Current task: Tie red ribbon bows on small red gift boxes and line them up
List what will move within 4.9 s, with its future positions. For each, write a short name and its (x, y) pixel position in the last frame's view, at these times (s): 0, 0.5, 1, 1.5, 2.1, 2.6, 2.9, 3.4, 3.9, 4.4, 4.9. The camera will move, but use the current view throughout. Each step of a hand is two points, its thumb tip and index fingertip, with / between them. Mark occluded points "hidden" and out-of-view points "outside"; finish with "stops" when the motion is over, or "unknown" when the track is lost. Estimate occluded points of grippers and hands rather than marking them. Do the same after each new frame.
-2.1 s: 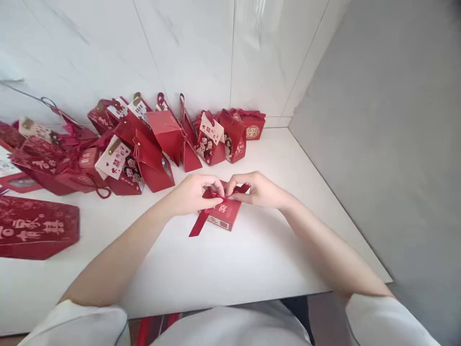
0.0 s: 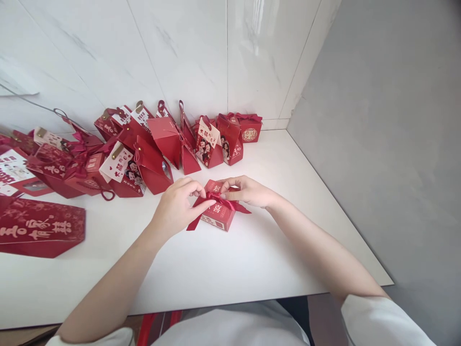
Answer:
left hand: (212, 200)/(203, 199) (207, 196)/(203, 202) (199, 202)/(193, 210) (199, 202)/(195, 208) (223, 197)/(220, 197) (220, 200)/(218, 201) (219, 199)/(215, 191) (188, 179)/(194, 182) (213, 202)/(215, 200) (200, 201)/(209, 192) (217, 202)/(214, 202)
right hand: (219, 197)/(223, 199) (227, 197)/(229, 199) (234, 196)/(235, 196) (238, 194)/(239, 192) (224, 189)/(227, 194) (222, 187)/(226, 192) (223, 182)/(225, 181) (212, 198)/(213, 196) (234, 221)/(233, 227) (240, 224)/(229, 235) (235, 208)/(225, 201)

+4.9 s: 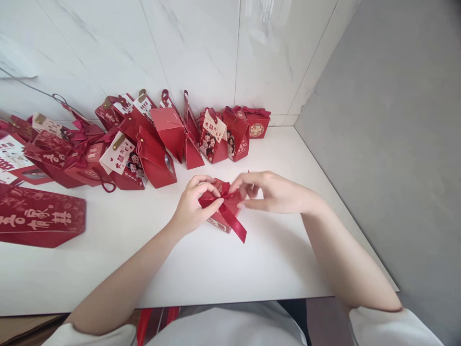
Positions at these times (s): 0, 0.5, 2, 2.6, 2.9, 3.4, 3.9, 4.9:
left hand: (221, 199)/(218, 198) (217, 201)/(217, 199) (222, 198)/(219, 199) (222, 199)/(218, 199) (222, 199)/(218, 200) (220, 198)/(217, 199) (204, 182)/(207, 187) (203, 190)/(205, 192)
right hand: (241, 206)/(231, 199) (249, 219)/(250, 227) (227, 191)/(220, 188) (231, 185)/(228, 189) (234, 187)/(226, 191) (233, 185)/(226, 190) (235, 190)/(225, 182) (224, 197)/(236, 204)

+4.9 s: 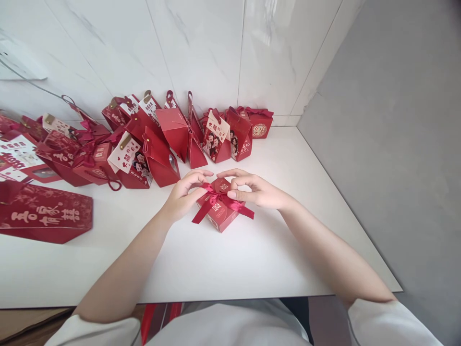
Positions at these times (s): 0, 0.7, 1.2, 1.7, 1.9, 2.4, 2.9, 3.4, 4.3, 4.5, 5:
left hand: (207, 189)/(209, 191) (209, 182)/(215, 180) (212, 192)/(209, 191) (209, 181)/(209, 198) (213, 188)/(201, 202) (211, 191)/(204, 203) (212, 190)/(201, 203) (213, 189)/(199, 202) (228, 200)/(224, 200) (206, 185)/(213, 181) (208, 194)/(212, 195)
right hand: (229, 195)/(240, 202) (230, 188)/(238, 199) (231, 188)/(241, 197) (231, 189)/(236, 200) (231, 190)/(237, 201) (233, 189)/(236, 200) (235, 188)/(239, 199) (236, 187)/(235, 198) (231, 174)/(229, 192) (243, 166)/(234, 168) (235, 200)/(222, 192)

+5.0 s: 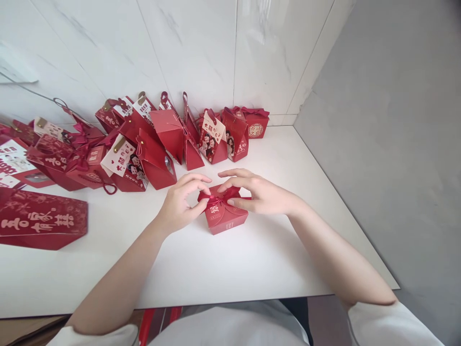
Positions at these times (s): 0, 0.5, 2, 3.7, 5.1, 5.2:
small red gift box with ribbon bow: (225, 209) (220, 209) (216, 206) (214, 208) stops
left hand: (204, 196)/(208, 197) (201, 195)/(207, 187) (200, 189)/(206, 184) (208, 197)/(208, 193) (205, 200)/(207, 198) (209, 200)/(207, 198)
right hand: (231, 202)/(218, 195) (214, 213)/(211, 208) (239, 255)/(219, 233) (233, 235)/(223, 232) (215, 193)/(214, 197) (215, 193)/(214, 198)

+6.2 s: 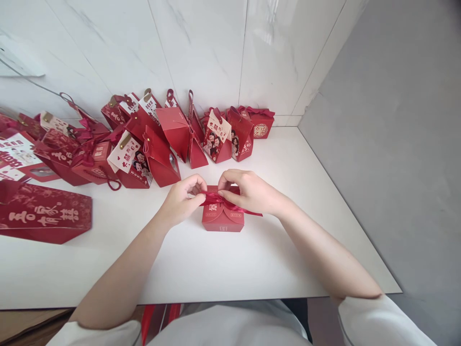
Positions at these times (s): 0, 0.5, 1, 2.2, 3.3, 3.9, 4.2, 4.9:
small red gift box with ribbon bow: (223, 209) (223, 208) (222, 208) (225, 207) (218, 196) (217, 198) stops
left hand: (204, 196)/(205, 193) (207, 201)/(212, 192) (211, 193)/(206, 198) (225, 201)/(222, 202) (204, 188)/(202, 190) (203, 181)/(198, 191) (209, 186)/(197, 194) (217, 193)/(194, 194)
right hand: (224, 193)/(223, 196) (233, 201)/(225, 202) (239, 197)/(230, 199) (249, 212)/(263, 211) (198, 227)/(201, 220) (230, 216)/(217, 227) (239, 215)/(229, 230) (235, 186)/(240, 190)

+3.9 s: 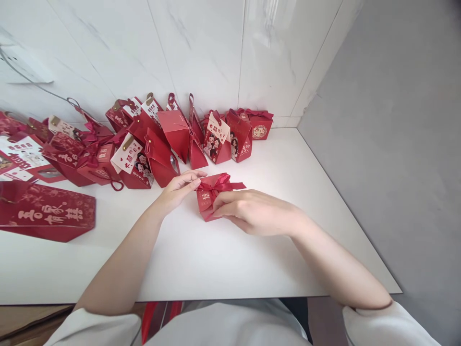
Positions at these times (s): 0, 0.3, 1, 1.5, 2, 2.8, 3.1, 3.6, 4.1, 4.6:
small red gift box with ribbon bow: (215, 197) (214, 200) (216, 201) (215, 201) (216, 202) (218, 203) (219, 205) (223, 212) (222, 211) (220, 208)
left hand: (202, 181)/(197, 191) (208, 186)/(197, 194) (216, 192)/(193, 194) (214, 189)/(193, 193) (218, 196)/(195, 194) (221, 199)/(206, 195) (223, 201)/(216, 198) (228, 208)/(221, 207) (219, 203)/(217, 199) (212, 189)/(204, 204)
right hand: (227, 214)/(215, 225) (237, 214)/(227, 229) (233, 185)/(238, 190) (237, 218)/(239, 227) (244, 208)/(238, 214) (228, 194)/(230, 194) (226, 187)/(235, 194) (224, 193)/(235, 200) (224, 181)/(230, 198) (227, 178)/(234, 199)

